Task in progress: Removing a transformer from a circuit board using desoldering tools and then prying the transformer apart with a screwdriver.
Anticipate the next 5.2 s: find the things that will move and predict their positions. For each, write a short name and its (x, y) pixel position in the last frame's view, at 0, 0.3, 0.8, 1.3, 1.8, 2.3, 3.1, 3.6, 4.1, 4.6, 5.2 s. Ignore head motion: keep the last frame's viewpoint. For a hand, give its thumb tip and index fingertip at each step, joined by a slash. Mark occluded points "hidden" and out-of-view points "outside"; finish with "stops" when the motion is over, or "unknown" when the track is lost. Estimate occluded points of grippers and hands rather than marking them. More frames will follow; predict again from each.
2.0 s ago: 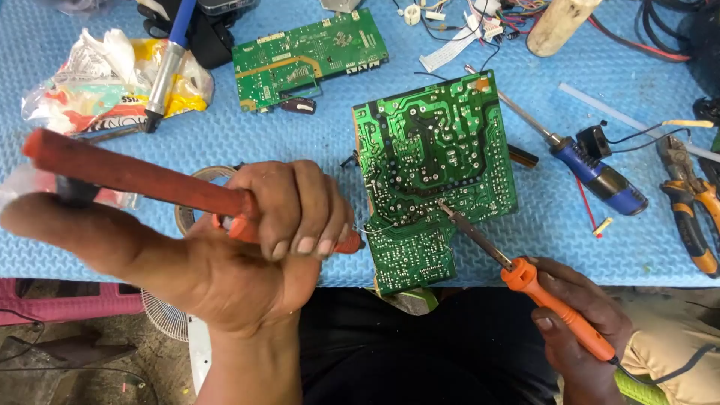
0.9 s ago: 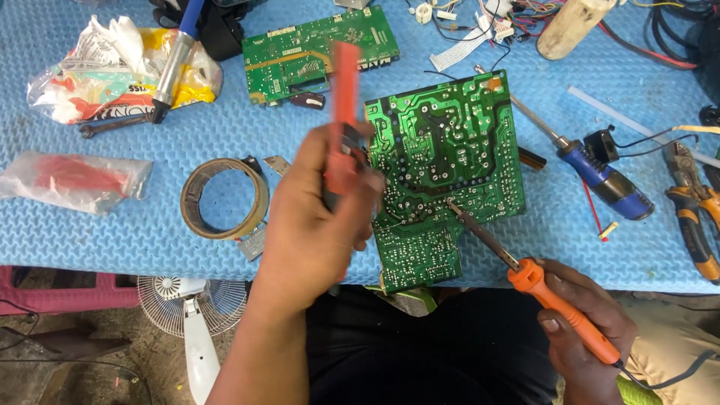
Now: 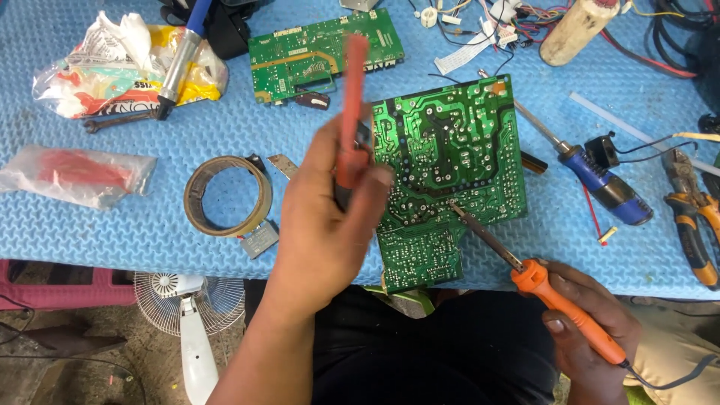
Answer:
red and black desoldering pump: (352, 158) (354, 166) (359, 165) (358, 159) (323, 144) (340, 127) (338, 156) (359, 172) (412, 242) (479, 296) (349, 142)
left hand: (380, 172)/(376, 118) (380, 185)/(367, 142) (375, 183)/(373, 143) (375, 178)/(370, 133) (349, 151)/(338, 100) (331, 137)/(350, 71) (363, 168)/(367, 138) (397, 190)/(386, 156) (448, 230)/(430, 245) (500, 276)/(487, 247) (375, 165)/(361, 136)
right hand: (551, 313)/(559, 278) (567, 308)/(564, 267) (566, 312)/(568, 266) (556, 314)/(563, 267) (556, 310)/(560, 268) (551, 312)/(556, 270) (552, 312)/(557, 271) (549, 313)/(557, 270) (549, 314)/(556, 272) (553, 317)/(557, 280) (554, 312)/(559, 272)

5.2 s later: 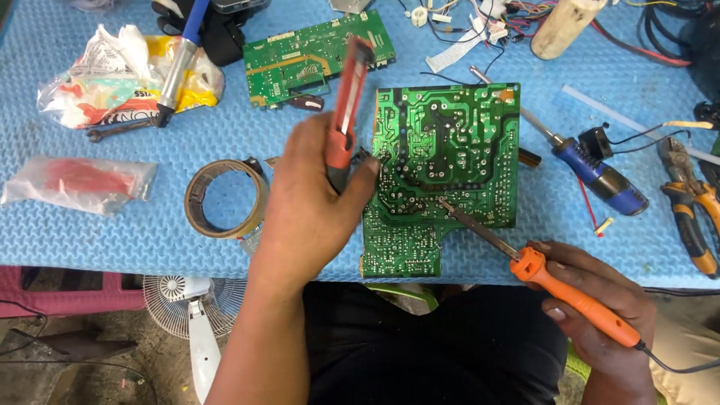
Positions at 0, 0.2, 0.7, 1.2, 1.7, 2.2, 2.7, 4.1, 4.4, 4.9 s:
red and black desoldering pump: (341, 144) (356, 162) (354, 165) (355, 164) (349, 163) (310, 142) (189, 203) (333, 151) (349, 164) (432, 241)
orange soldering iron: (534, 269) (537, 271) (553, 269) (533, 269) (527, 268) stops
left hand: (367, 165)/(352, 138) (373, 180)/(365, 154) (374, 181)/(364, 156) (374, 184)/(363, 161) (372, 182)/(359, 160) (313, 158)/(326, 124) (147, 206)/(229, 240) (367, 174)/(384, 142) (393, 183)/(398, 176) (467, 237)/(451, 196)
right hand: (552, 306)/(556, 266) (552, 307)/(557, 265) (578, 302)/(579, 264) (553, 306)/(555, 267) (546, 304)/(548, 269) (544, 303)/(549, 266) (545, 301)/(547, 267) (541, 303)/(545, 266) (540, 303)/(544, 266) (540, 307)/(545, 272)

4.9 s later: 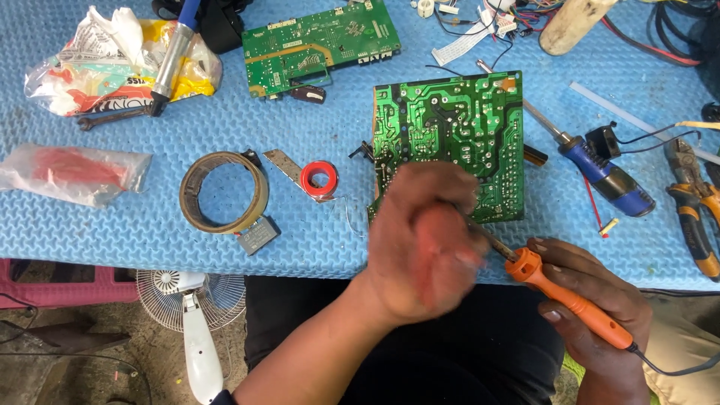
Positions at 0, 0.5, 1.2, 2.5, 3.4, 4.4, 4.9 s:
red and black desoldering pump: (441, 242) (430, 227) (357, 165) (358, 176) (197, 177) (233, 139) (251, 128)
left hand: (478, 239)/(462, 195) (459, 230)/(457, 214) (379, 191)/(371, 166) (375, 201)/(367, 155) (57, 239)/(228, 209) (236, 141)/(249, 113) (270, 148)/(299, 103)

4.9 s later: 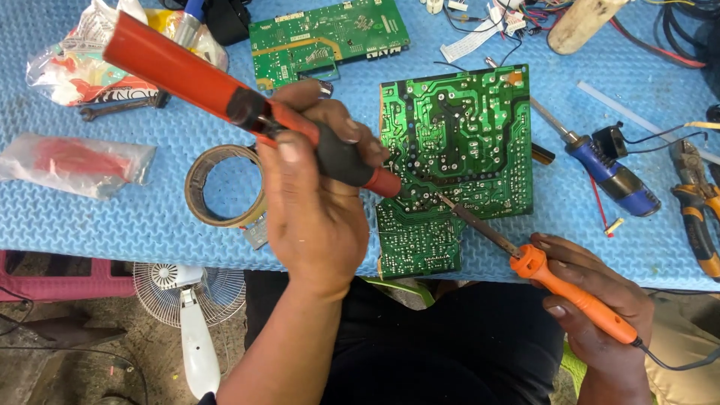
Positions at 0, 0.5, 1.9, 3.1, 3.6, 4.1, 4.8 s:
red and black desoldering pump: (268, 121) (357, 147) (307, 195) (392, 187) (394, 187) (396, 187) (332, 154)
left hand: (288, 143)/(315, 98) (393, 173)/(406, 167) (365, 280)/(394, 178) (385, 209)/(377, 144) (384, 211)/(379, 142) (384, 212)/(379, 142) (366, 182)/(335, 103)
right hand: (552, 301)/(555, 265) (550, 302)/(555, 263) (552, 301)/(550, 271) (571, 301)/(567, 263) (568, 299)/(563, 263) (562, 300)/(561, 261) (556, 297)/(556, 260)

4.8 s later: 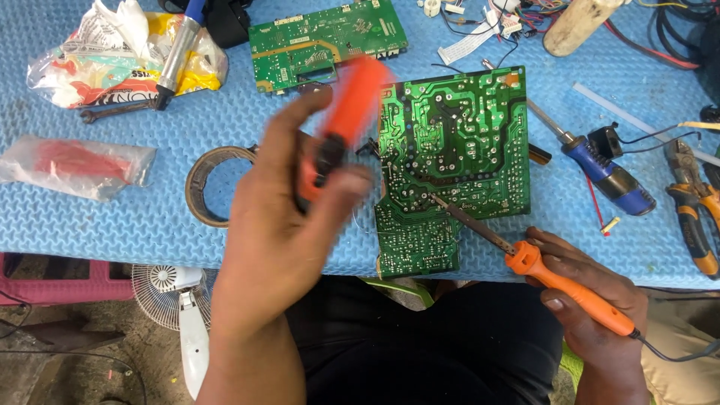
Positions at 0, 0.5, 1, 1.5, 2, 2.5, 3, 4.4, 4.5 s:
red and black desoldering pump: (330, 152) (241, 198) (224, 125) (311, 140) (384, 175) (466, 227) (321, 124) (225, 195) (232, 188)
left hand: (362, 179)/(332, 103) (182, 207)/(258, 234) (246, 150)/(248, 90) (327, 169)/(356, 128) (418, 199)/(425, 177) (457, 249)/(480, 184) (346, 156)/(385, 131) (192, 193)/(258, 218) (188, 176)/(254, 197)

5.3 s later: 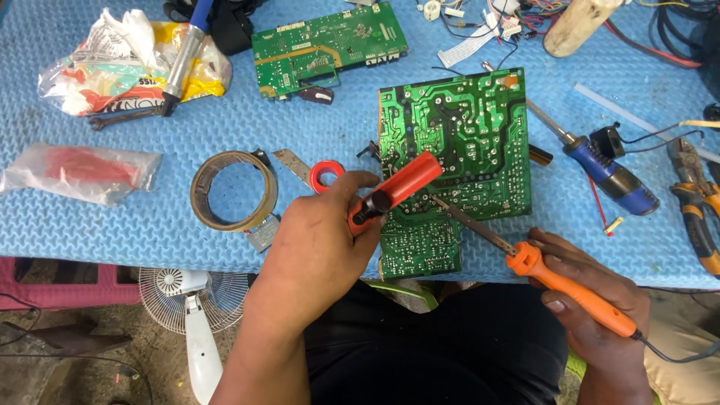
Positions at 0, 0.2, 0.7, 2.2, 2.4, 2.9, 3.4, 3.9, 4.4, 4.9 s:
orange soldering iron: (530, 262) (530, 261) (528, 260) (551, 252) (548, 255) (559, 252) (579, 239) (548, 236) (533, 236) (525, 238)
right hand: (552, 293)/(551, 254) (550, 294)/(551, 255) (547, 295)/(548, 256) (581, 280)/(575, 247) (577, 281)/(570, 250) (590, 282)/(587, 249) (605, 274)/(609, 234) (576, 266)/(572, 231) (559, 263)/(555, 232) (544, 269)/(549, 231)

